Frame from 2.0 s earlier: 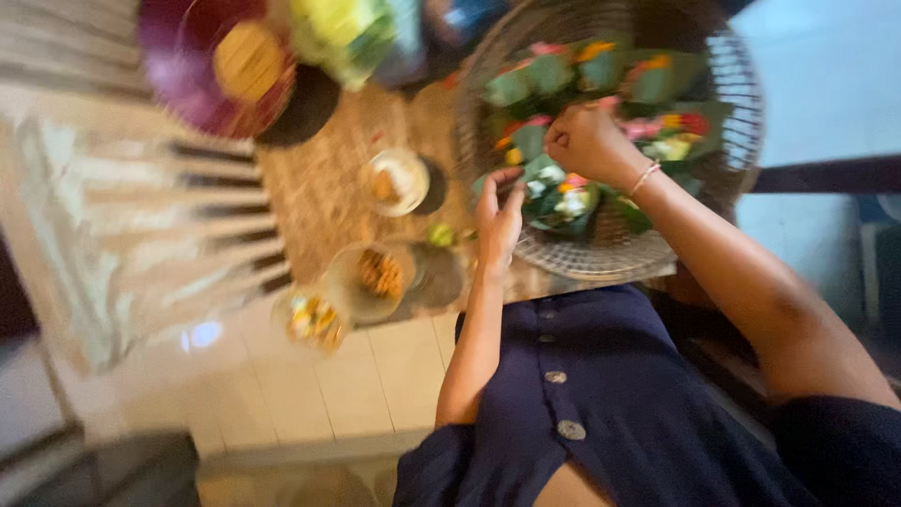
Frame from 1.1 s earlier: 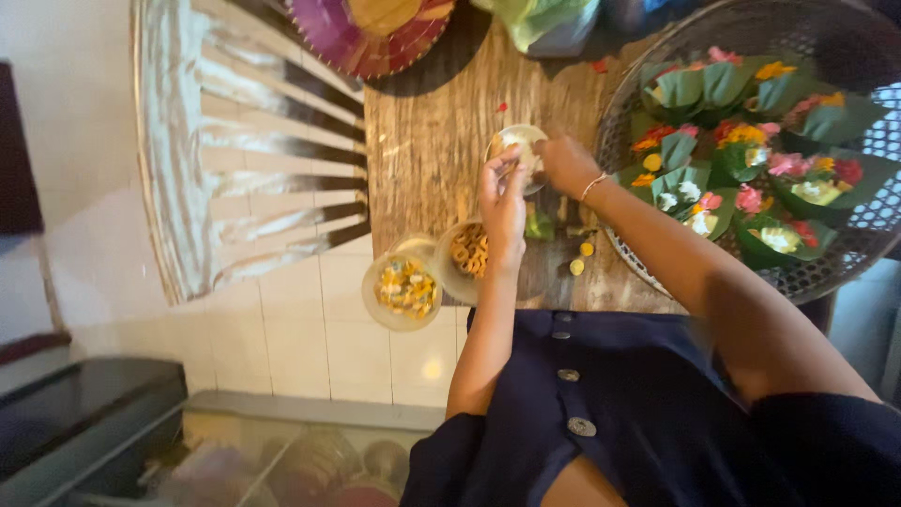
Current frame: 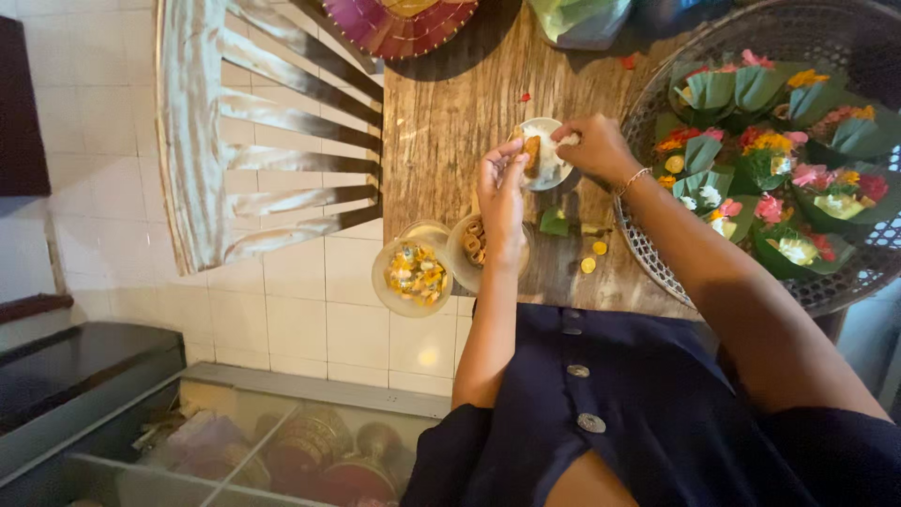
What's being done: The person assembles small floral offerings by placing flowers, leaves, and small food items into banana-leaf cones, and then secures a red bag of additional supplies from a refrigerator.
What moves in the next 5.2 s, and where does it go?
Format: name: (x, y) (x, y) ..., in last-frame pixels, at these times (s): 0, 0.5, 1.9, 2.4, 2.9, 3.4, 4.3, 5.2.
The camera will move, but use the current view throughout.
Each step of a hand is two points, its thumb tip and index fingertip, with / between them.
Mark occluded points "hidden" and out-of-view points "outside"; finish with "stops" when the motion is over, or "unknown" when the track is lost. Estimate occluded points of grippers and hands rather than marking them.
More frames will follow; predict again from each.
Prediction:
left hand: (518, 158)/(516, 145) (541, 166)/(535, 152) (667, 147)/(667, 139) (664, 142)/(662, 134) (682, 139)/(684, 130) (619, 131)/(615, 115) (440, 182)/(428, 171) (537, 160)/(519, 137)
right hand: (564, 154)/(561, 138) (559, 151)/(555, 143) (733, 100)/(722, 100) (706, 98)/(705, 102) (741, 93)/(742, 86) (657, 109)/(662, 103) (479, 200)/(490, 199) (560, 171)/(554, 147)

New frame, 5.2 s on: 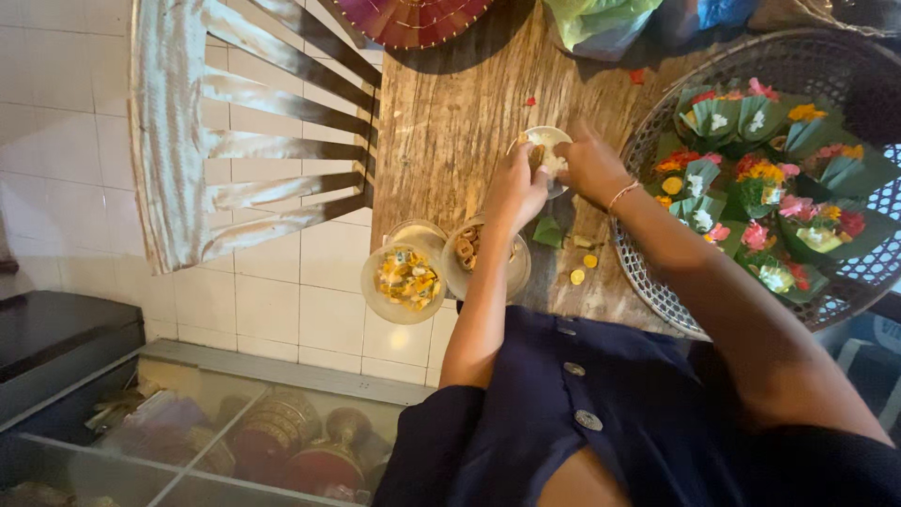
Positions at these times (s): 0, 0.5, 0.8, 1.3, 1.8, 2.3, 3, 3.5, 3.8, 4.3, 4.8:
golden-brown piece of fried tempeh: (531, 163) (531, 163) (531, 163) (531, 163) (531, 163) (531, 163) (531, 163) (531, 163) (531, 163) (542, 144) (545, 160)
left hand: (543, 168)/(526, 142) (545, 167)/(531, 142) (545, 173)/(530, 148) (626, 163)/(614, 136) (772, 192)/(765, 168) (790, 198)/(782, 176) (790, 216)/(784, 197) (675, 184)/(668, 160) (524, 180)/(513, 160) (490, 166)/(478, 148) (515, 169)/(502, 146)
right hand: (562, 178)/(559, 153) (559, 181)/(558, 157) (566, 168)/(565, 156) (669, 164)/(648, 151) (802, 140)/(797, 130) (791, 142)/(795, 142) (808, 179)/(827, 185) (725, 167)/(726, 155) (569, 156)/(568, 144) (526, 160)/(551, 130) (547, 159)/(562, 142)

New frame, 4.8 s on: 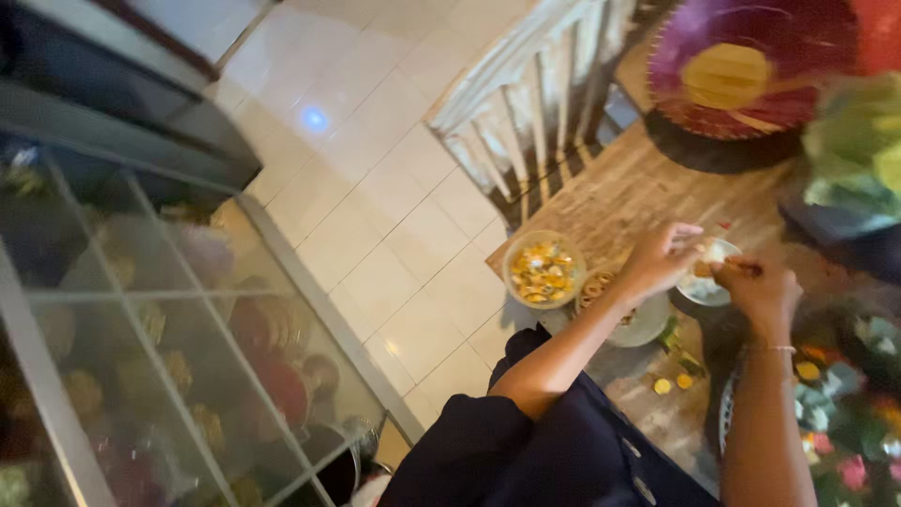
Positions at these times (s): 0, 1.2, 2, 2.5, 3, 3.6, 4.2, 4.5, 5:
golden-brown piece of fried tempeh: (711, 268) (874, 421) (794, 361) (801, 375) (796, 382) (759, 351) (812, 385) (818, 398) (782, 376)
left hand: (701, 248)/(696, 229) (855, 409)/(858, 414) (790, 371)/(785, 367) (790, 382)/(785, 374) (790, 393)/(784, 384) (760, 362)/(761, 356) (796, 388)/(793, 379) (803, 407)/(793, 394) (791, 393)/(772, 374)
right hand: (715, 268)/(734, 265) (883, 449)/(889, 444) (800, 399)/(800, 393) (849, 405)/(831, 399) (822, 407)/(817, 400) (778, 392)/(769, 385) (849, 412)/(839, 397) (853, 428)/(845, 420) (832, 418)/(836, 415)

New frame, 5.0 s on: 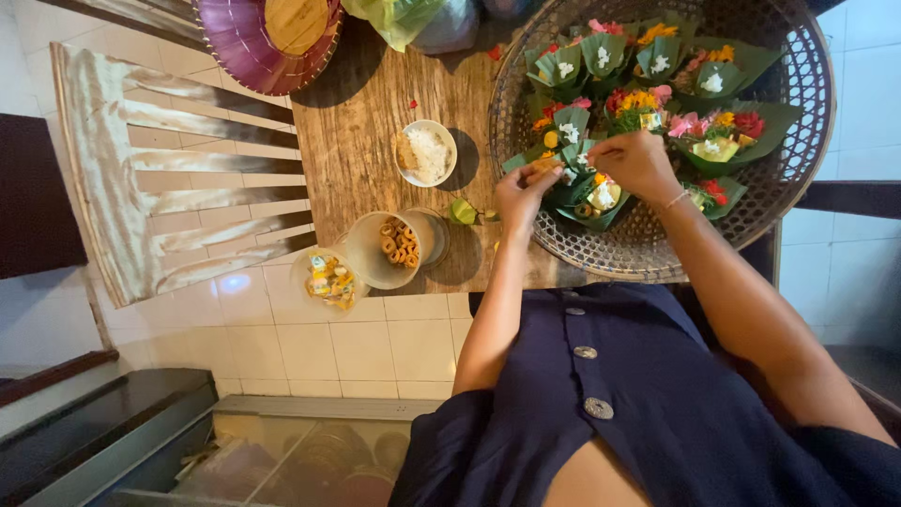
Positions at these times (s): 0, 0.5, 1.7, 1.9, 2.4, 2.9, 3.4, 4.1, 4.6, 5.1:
golden-brown piece of fried tempeh: (543, 165) (568, 165) (571, 172) (568, 175) (572, 169) (567, 151) (531, 137) (605, 143) (659, 173) (659, 180)
left hand: (558, 170)/(545, 166) (572, 175)/(566, 160) (576, 177)/(571, 172) (575, 177)/(570, 173) (583, 176)/(575, 167) (562, 155)/(564, 150) (536, 138)/(531, 133) (600, 151)/(596, 142) (647, 176)/(651, 169) (655, 182)/(652, 173)
right hand: (590, 159)/(594, 152) (586, 172)/(587, 155) (609, 194)/(603, 189) (613, 184)/(606, 182) (595, 176)/(599, 166) (587, 147)/(583, 145) (563, 126)/(570, 120) (618, 145)/(620, 136) (686, 171)/(677, 163) (682, 204)/(688, 200)

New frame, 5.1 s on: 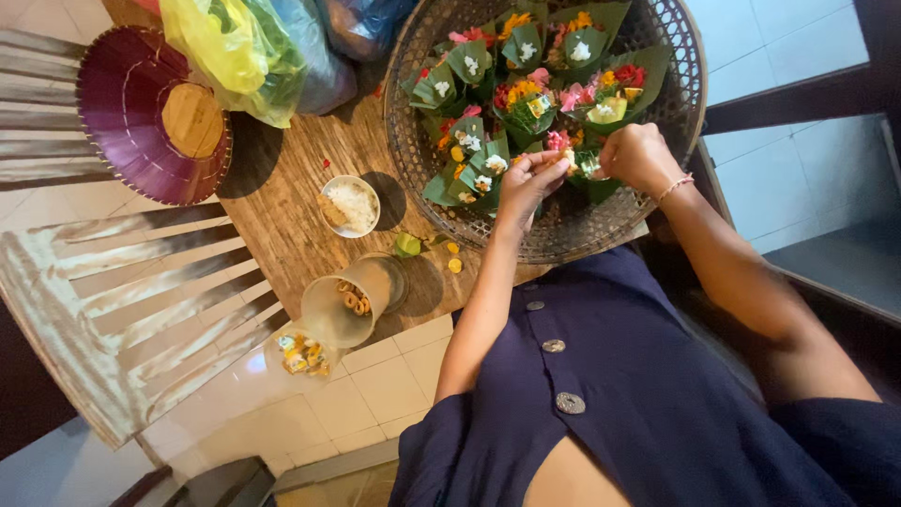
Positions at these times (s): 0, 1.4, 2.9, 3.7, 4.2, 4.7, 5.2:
golden-brown piece of fried tempeh: (566, 159) (571, 141) (431, 127) (461, 126) (459, 111) (462, 103) (514, 103)
left hand: (562, 162)/(558, 154) (565, 148)/(566, 140) (434, 133)/(429, 129) (472, 134)/(466, 122) (457, 117)/(453, 111) (463, 112)/(459, 105) (516, 118)/(511, 108)
right hand: (600, 171)/(605, 165) (613, 122)/(604, 117) (449, 87)/(441, 91) (475, 118)/(471, 113) (481, 55)/(474, 48) (470, 82)/(467, 82) (525, 101)/(526, 102)

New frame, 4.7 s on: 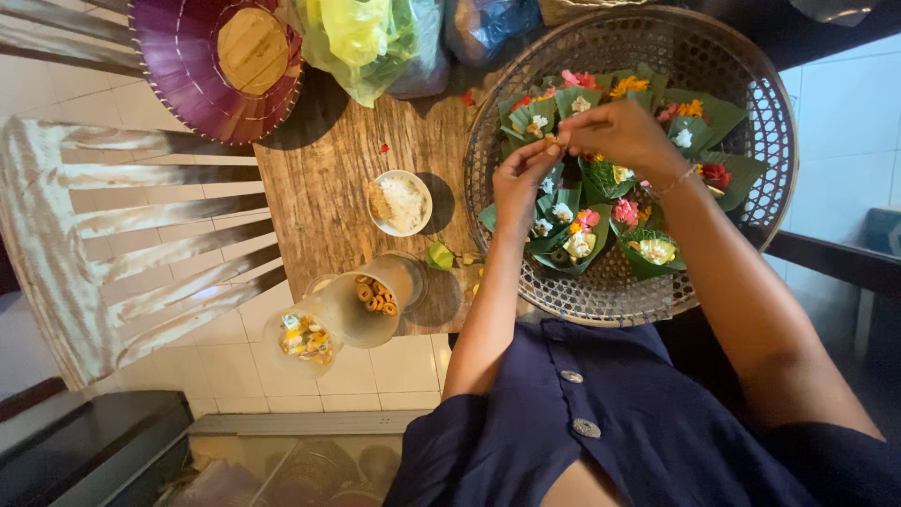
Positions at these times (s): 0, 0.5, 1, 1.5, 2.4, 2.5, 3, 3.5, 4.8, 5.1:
golden-brown piece of fried tempeh: (555, 144) (598, 157) (590, 136) (617, 152) hidden hidden hidden hidden hidden hidden
left hand: (552, 153)/(548, 142) (591, 170)/(588, 158) (589, 151)/(585, 136) (631, 161)/(619, 145) (524, 196)/(515, 192) (456, 206)/(447, 206) (392, 195)/(387, 191) (241, 345)/(182, 338) outside outside
right hand: (574, 129)/(569, 126) (613, 163)/(611, 162) (637, 105)/(634, 98) (644, 152)/(641, 148) (627, 142)/(644, 141) (557, 159)/(577, 166) (407, 202)/(426, 197) (266, 273)/(269, 252) outside outside

